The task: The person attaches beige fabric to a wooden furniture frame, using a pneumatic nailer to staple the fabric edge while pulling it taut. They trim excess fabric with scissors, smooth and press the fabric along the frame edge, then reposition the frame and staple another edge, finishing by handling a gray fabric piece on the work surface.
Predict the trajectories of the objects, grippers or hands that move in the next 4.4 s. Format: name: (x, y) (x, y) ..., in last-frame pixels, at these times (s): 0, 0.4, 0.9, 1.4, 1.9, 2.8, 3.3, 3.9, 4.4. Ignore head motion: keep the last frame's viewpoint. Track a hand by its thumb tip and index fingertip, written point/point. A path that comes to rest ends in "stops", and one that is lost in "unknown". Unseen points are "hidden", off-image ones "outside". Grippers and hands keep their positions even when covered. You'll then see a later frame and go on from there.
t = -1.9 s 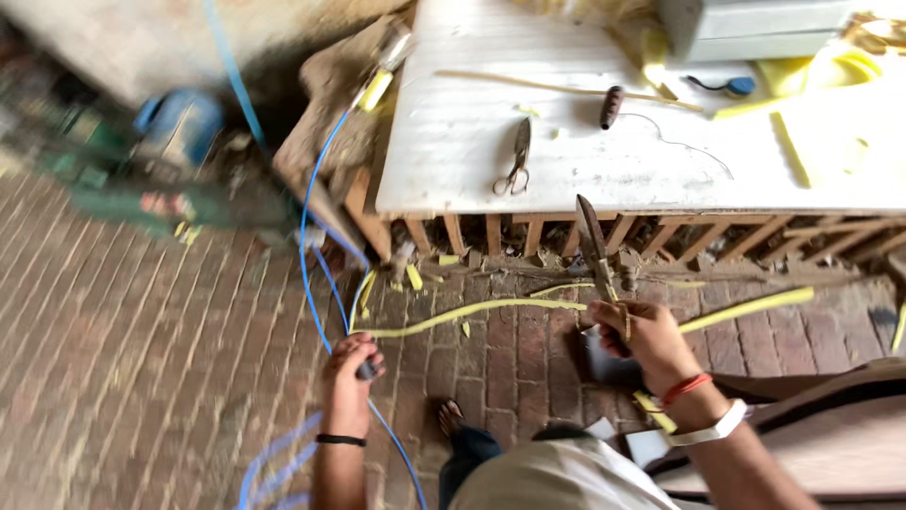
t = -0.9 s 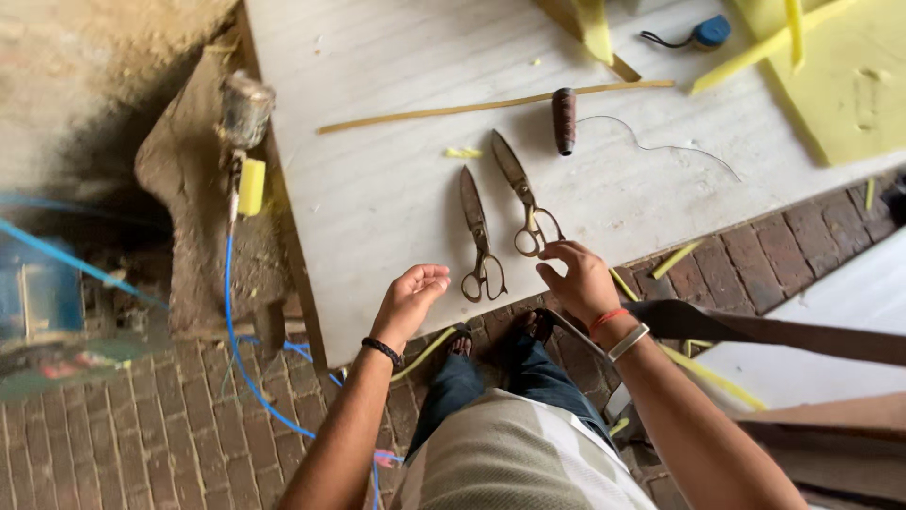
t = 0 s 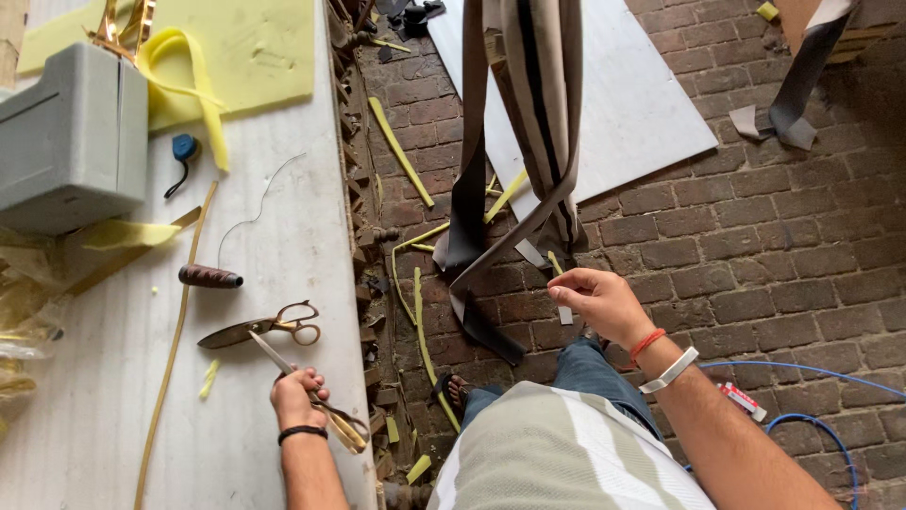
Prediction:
large brass-handled tailor scissors: (311, 395) (565, 243) (815, 92) outside outside outside outside stops
left hand: (313, 372)/(301, 361) (549, 241)/(543, 235) (785, 106)/(777, 104) outside outside outside outside outside outside
right hand: (555, 293)/(552, 288) (696, 219)/(682, 217) (869, 152)/(856, 149) outside outside outside outside outside outside

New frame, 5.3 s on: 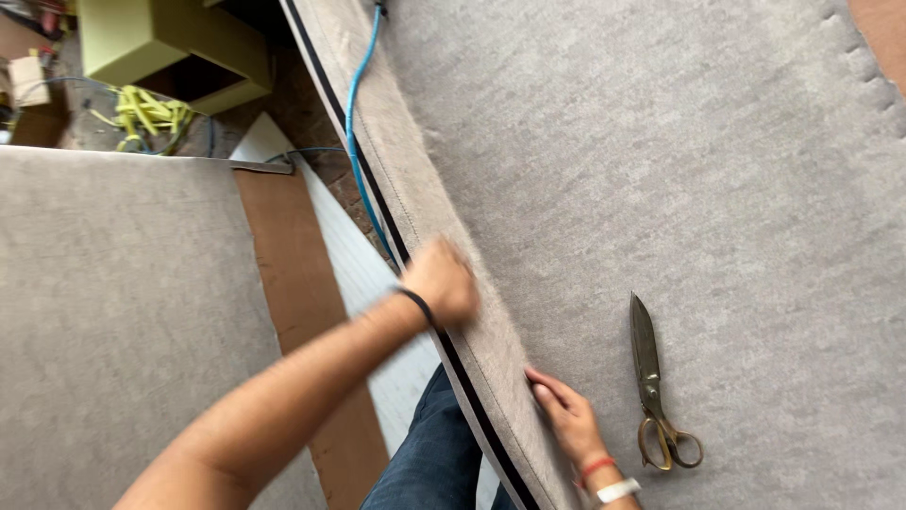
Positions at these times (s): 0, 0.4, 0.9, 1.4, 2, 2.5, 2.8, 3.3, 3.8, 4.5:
left hand: (470, 295)/(447, 298) (556, 495)/(546, 442) (437, 245)/(434, 212) (436, 229)/(435, 232) (425, 223)/(448, 202) (438, 256)/(436, 254) (442, 228)/(452, 230) (450, 302)/(446, 271) (447, 369)/(464, 352) (416, 209)/(419, 224)
right hand: (536, 389)/(528, 371) (574, 399)/(561, 395) (573, 405)/(562, 398) (502, 387)/(512, 367) (377, 279)/(431, 229) (480, 380)/(515, 379) (372, 291)/(431, 284) (498, 381)/(528, 370) (472, 398)/(496, 404) (318, 185)/(359, 199)

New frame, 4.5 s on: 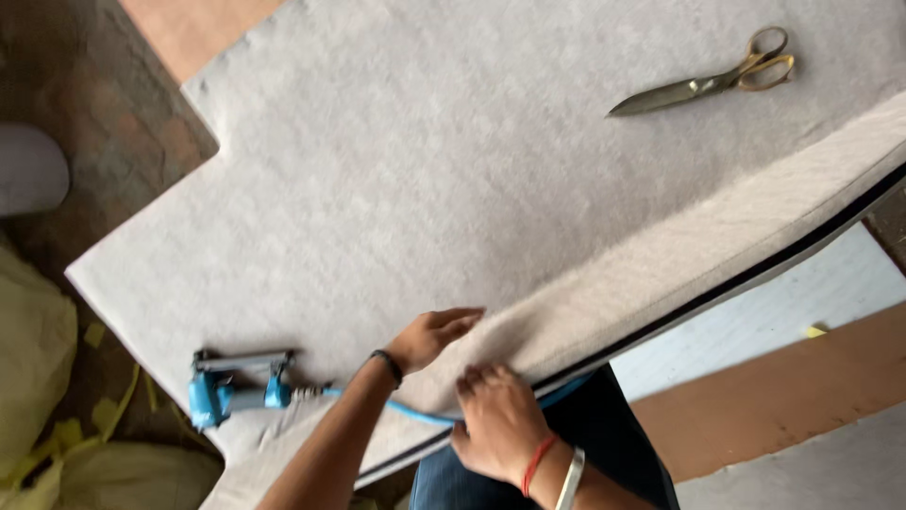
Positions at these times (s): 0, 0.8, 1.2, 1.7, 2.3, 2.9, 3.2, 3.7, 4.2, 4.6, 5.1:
left hand: (471, 318)/(484, 316) (553, 384)/(562, 340) (509, 350)/(527, 324) (627, 338)/(622, 288) (584, 360)/(584, 323) (615, 285)/(620, 275) (620, 283)/(623, 267) (615, 333)/(619, 298) (527, 383)/(543, 356) (555, 308)/(567, 294) (609, 336)/(603, 298)
right hand: (455, 422)/(466, 378) (563, 337)/(580, 324) (552, 388)/(540, 381) (702, 330)/(697, 314) (600, 353)/(596, 320) (628, 278)/(655, 293) (629, 280)/(636, 268) (624, 290)/(629, 261) (565, 336)/(567, 303) (531, 389)/(530, 348) (672, 292)/(675, 275)

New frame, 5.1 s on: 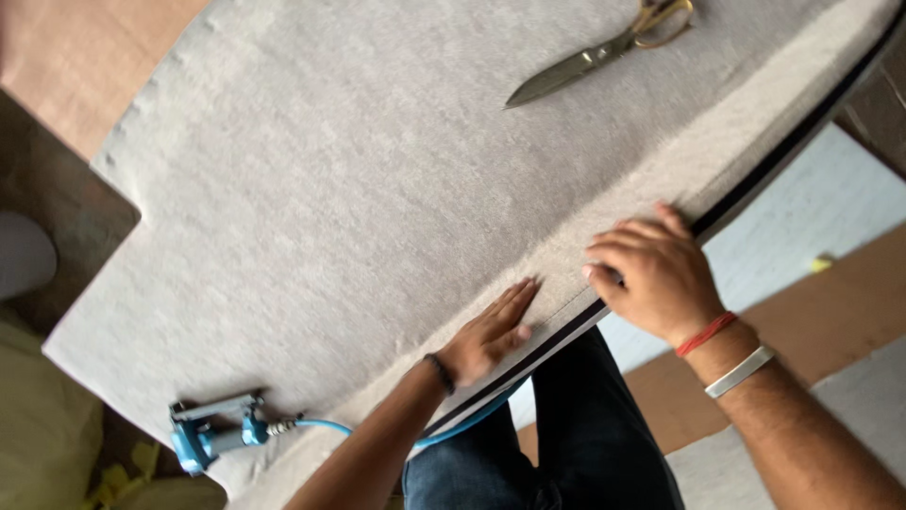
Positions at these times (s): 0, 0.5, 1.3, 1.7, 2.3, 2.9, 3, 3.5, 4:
left hand: (527, 328)/(534, 283) (493, 317)/(500, 291) (468, 293)/(476, 266) (494, 302)/(496, 281) (440, 352)/(447, 334) (584, 263)/(577, 236) (613, 241)/(603, 215) (656, 189)/(642, 175) (753, 117)/(730, 105)
right hand: (590, 270)/(594, 251) (550, 284)/(534, 285) (507, 290)/(505, 266) (515, 283)/(513, 259) (479, 323)/(481, 290) (652, 192)/(649, 170) (689, 149)/(685, 134) (802, 32)/(794, 39) (811, 35)/(790, 39)

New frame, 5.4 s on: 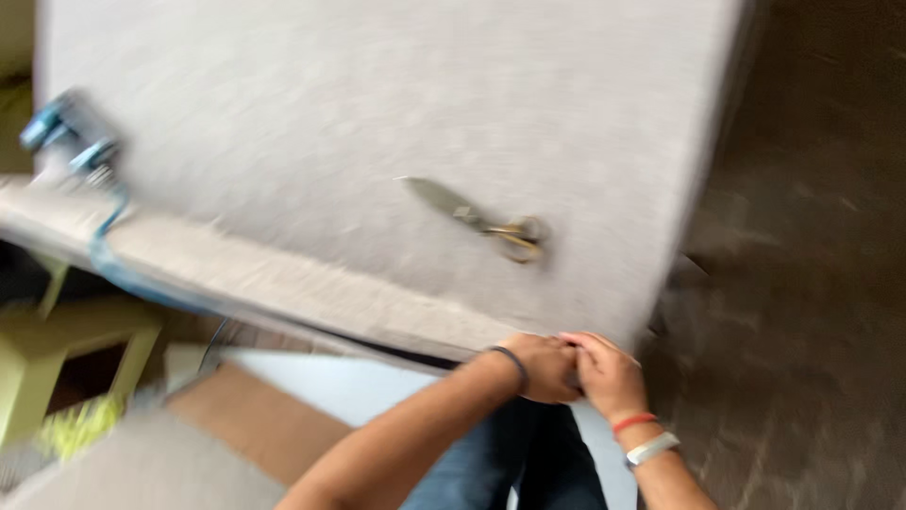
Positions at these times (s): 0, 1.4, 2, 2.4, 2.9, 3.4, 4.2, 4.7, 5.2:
large brass-handled tailor scissors: (474, 218) (584, 112) outside outside outside outside outside outside outside
left hand: (576, 399)/(578, 359) (696, 255)/(664, 259) (874, 50)/(775, 90) outside outside unknown
right hand: (581, 346)/(572, 332) (630, 118)/(610, 109) outside outside outside outside outside outside outside

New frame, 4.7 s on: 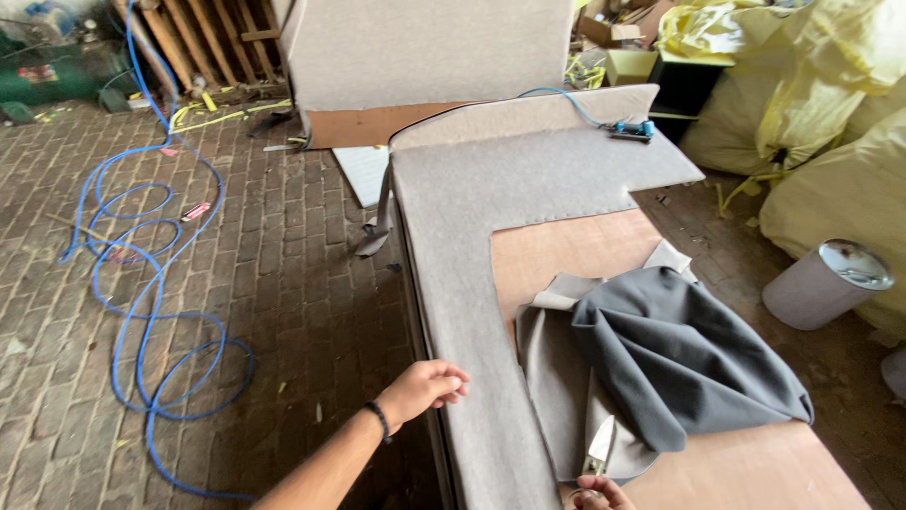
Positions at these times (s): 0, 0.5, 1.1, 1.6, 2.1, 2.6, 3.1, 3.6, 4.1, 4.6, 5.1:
large brass-handled tailor scissors: (595, 466) (517, 389) (427, 297) (414, 219) (408, 160) (410, 134) (448, 147) (458, 142) (456, 142) (472, 198) (471, 196)
left hand: (456, 380)/(466, 383) (382, 341)/(395, 344) (321, 268)/(334, 270) (306, 202)/(317, 206) (302, 167)/(311, 171) (328, 106)/(335, 112) (375, 76)/(380, 83) (432, 67)/(435, 73) (478, 74)/(479, 80) (513, 110)/(515, 118) (534, 119)/(535, 119)
right hand: (578, 482)/(578, 471) (509, 413)/(507, 407) (420, 310)/(419, 309) (407, 228)/(406, 227) (401, 168)/(401, 167) (401, 137)/(403, 137) (438, 144)/(445, 146) (449, 138)/(456, 142) (453, 137)/(457, 143) (469, 187)/(472, 193) (469, 178)/(467, 183)

